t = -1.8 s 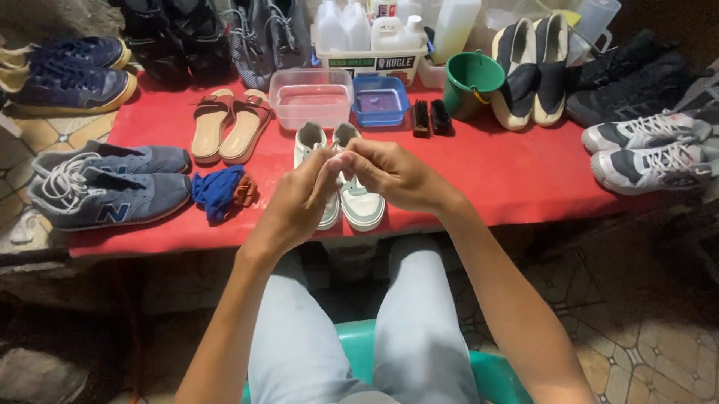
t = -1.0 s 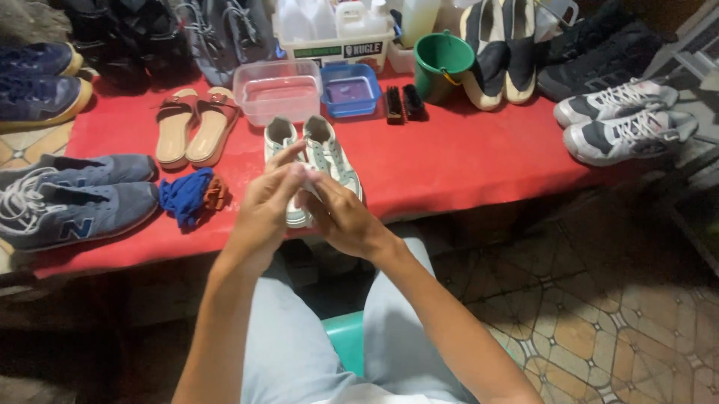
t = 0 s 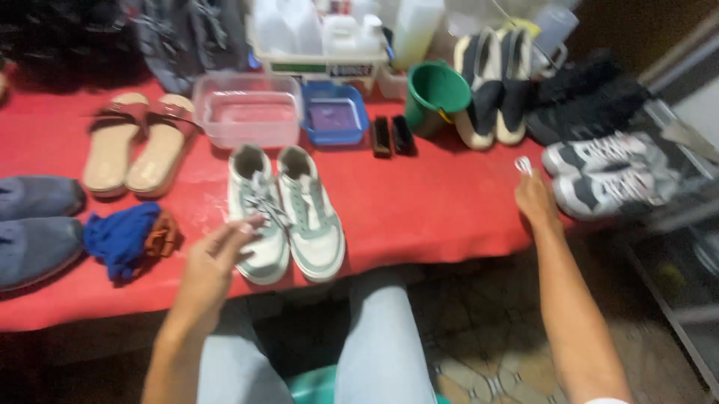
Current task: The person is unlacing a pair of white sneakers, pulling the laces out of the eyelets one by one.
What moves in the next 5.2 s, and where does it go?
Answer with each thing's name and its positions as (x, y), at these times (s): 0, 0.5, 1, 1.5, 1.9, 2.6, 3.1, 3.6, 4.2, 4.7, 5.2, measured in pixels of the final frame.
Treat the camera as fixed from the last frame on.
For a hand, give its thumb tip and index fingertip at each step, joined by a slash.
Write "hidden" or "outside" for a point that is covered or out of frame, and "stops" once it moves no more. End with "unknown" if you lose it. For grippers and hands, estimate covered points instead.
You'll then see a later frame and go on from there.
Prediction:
white shoelace: (524, 167) (482, 144) (451, 146) stops
white and green sneaker: (310, 213) (310, 213) (310, 213) (302, 209) (358, 185) (381, 184) stops
white and green sneaker: (257, 213) (257, 213) (257, 213) (250, 209) (251, 207) (250, 209) (278, 203) (277, 207) (278, 203) (273, 202) (271, 200)
white shoelace: (264, 205) (264, 205) (264, 205) (264, 205) (264, 205) (252, 191) (286, 193) (284, 172) (284, 191) (276, 191) (275, 185)
left hand: (249, 226)/(260, 215) (243, 222)/(257, 214) (232, 218)/(240, 208) (268, 236)/(249, 196) (266, 235)/(249, 197) (261, 245)/(235, 196) (278, 236)/(261, 198) (272, 205)/(274, 194) (271, 203)/(270, 193) (263, 195)/(265, 192) (266, 192)/(262, 188)
right hand: (524, 176)/(525, 179) (485, 153)/(485, 154) (469, 130)/(471, 128) (287, 208)/(295, 172) (349, 183)/(357, 164) (252, 189)/(255, 170) (292, 198)/(294, 189) (323, 123)/(319, 123) (300, 172)/(296, 160) (280, 194)/(278, 191) (276, 195)/(279, 193)

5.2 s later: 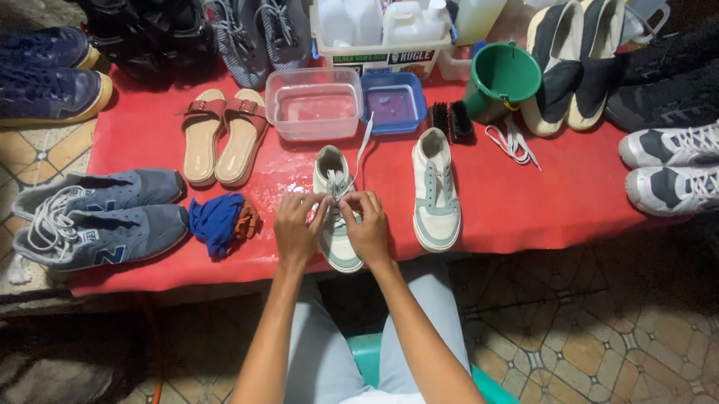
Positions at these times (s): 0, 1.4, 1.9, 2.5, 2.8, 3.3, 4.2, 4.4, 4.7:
white shoelace: (339, 193) (338, 199) (341, 204) (342, 206) (341, 202) (348, 202) (355, 196) (353, 194) (352, 201)
left hand: (332, 199)/(329, 195) (225, 191)/(259, 193) (323, 212)/(316, 197) (340, 210)/(335, 201) (338, 207)/(333, 199) (367, 218)/(335, 191) (364, 218)/(335, 186) stops
right hand: (341, 202)/(343, 199) (456, 157)/(430, 156) (371, 193)/(382, 163) (347, 198)/(349, 198) (346, 198)/(344, 195) (352, 189)/(348, 197) (373, 178)/(372, 181) (379, 188)/(369, 158) (371, 181)/(368, 179)

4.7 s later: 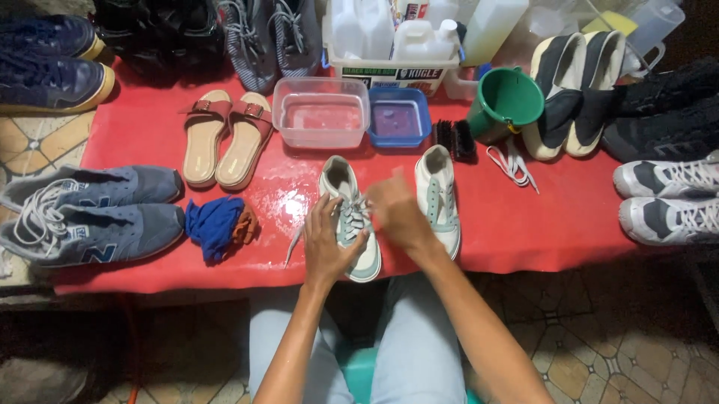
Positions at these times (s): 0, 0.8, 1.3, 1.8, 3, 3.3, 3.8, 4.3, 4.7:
white shoelace: (356, 213) (374, 213) (357, 209) (348, 214) (325, 221) (352, 220) (355, 220) (352, 221) (349, 222)
left hand: (367, 232)/(341, 196) (358, 222)/(342, 198) (348, 213)/(348, 197) (335, 203)/(341, 207) (222, 226)/(227, 234) (339, 225)/(342, 210) (350, 216)/(350, 215) (347, 241)/(339, 201) (359, 250)/(341, 202)
right hand: (376, 194)/(373, 192) (435, 184)/(435, 178) (356, 204)/(361, 198) (361, 205)/(367, 197) (364, 208)/(364, 206) (370, 205)/(364, 205) (361, 219)/(361, 204) (361, 225)/(360, 208) (353, 219)/(354, 208)

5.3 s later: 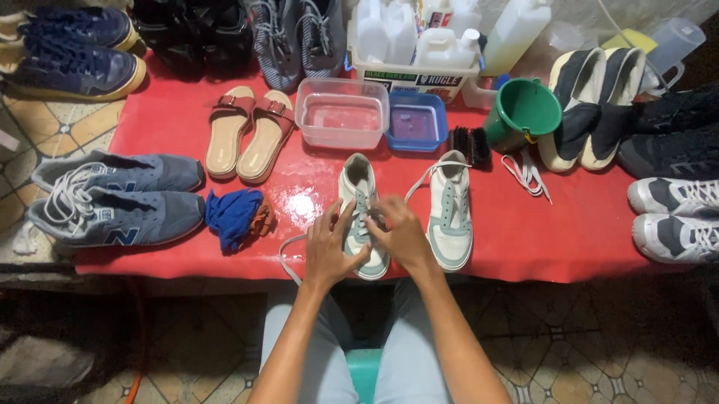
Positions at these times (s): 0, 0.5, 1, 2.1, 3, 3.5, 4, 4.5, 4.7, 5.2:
white shoelace: (364, 220) (366, 217) (368, 215) (381, 215) (370, 214) (363, 215) (347, 214) (377, 218) (377, 218) (369, 220)
left hand: (371, 245)/(355, 201) (371, 246)/(355, 201) (371, 244)/(355, 199) (367, 215)/(370, 206) (363, 208)/(358, 188) (337, 205)/(328, 192) (217, 186)/(216, 190) (364, 226)/(370, 218) (368, 223)/(368, 220) (359, 230)/(360, 218)
right hand: (367, 218)/(369, 207) (376, 213)/(375, 201) (375, 210)/(378, 209) (373, 218)/(384, 218) (382, 216)/(380, 215) (381, 218)/(380, 218) (383, 218)/(381, 218) (383, 230)/(387, 222) (379, 231)/(383, 222) (372, 228)/(376, 217)

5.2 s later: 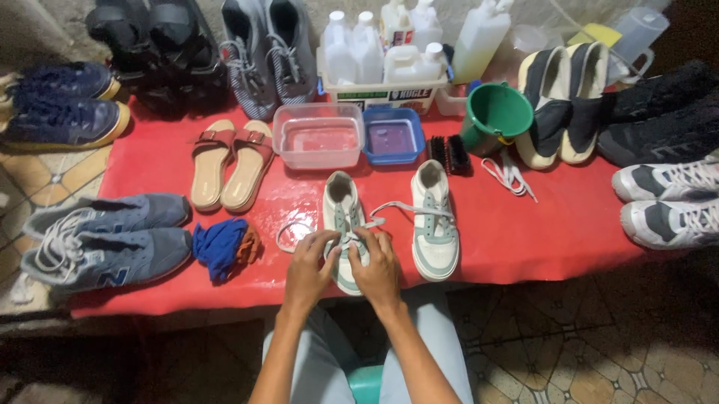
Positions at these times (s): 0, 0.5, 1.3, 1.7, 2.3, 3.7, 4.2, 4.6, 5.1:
white shoelace: (348, 237) (349, 235) (369, 225) (369, 229) (368, 230) (349, 234) stops
left hand: (340, 247)/(339, 235) (338, 247)/(334, 224) (362, 246)/(339, 203) (362, 247)/(338, 203) (363, 246)/(338, 202) (317, 235)/(320, 234) (273, 226)/(266, 214) (346, 230)/(347, 226) (341, 231)/(336, 221)
right hand: (353, 244)/(356, 233) (357, 231)/(359, 222) (388, 222)/(385, 218) (392, 222)/(391, 216) (403, 213)/(406, 211) (356, 238)/(357, 237) stops

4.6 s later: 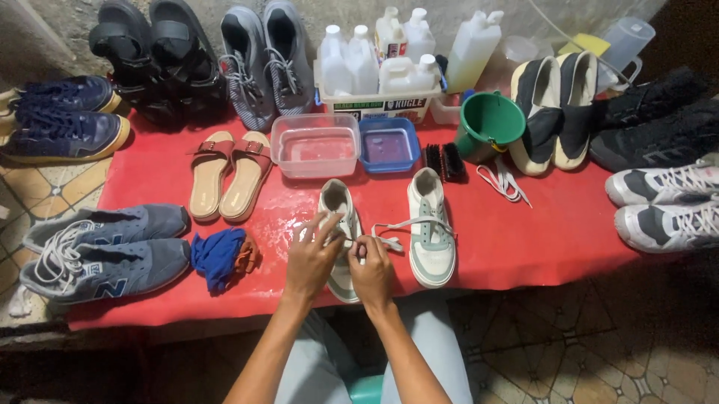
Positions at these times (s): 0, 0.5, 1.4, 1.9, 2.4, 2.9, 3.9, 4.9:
white shoelace: (352, 240) (349, 238) (356, 240) (366, 241) (365, 243) (370, 243) (385, 242) (367, 238)
left hand: (343, 239)/(344, 234) (339, 240)/(334, 230) (348, 272)/(338, 228) (354, 274)/(345, 231) (352, 271)/(339, 228) (350, 269)/(333, 225) (351, 268)/(335, 226) (340, 251)/(336, 236)
right hand: (357, 246)/(357, 245) (357, 243)/(358, 243) (349, 253)/(346, 246) (384, 241)/(381, 249) (380, 239)/(379, 234) (391, 228)/(389, 224) (448, 198)/(445, 201) (354, 237)/(354, 232)

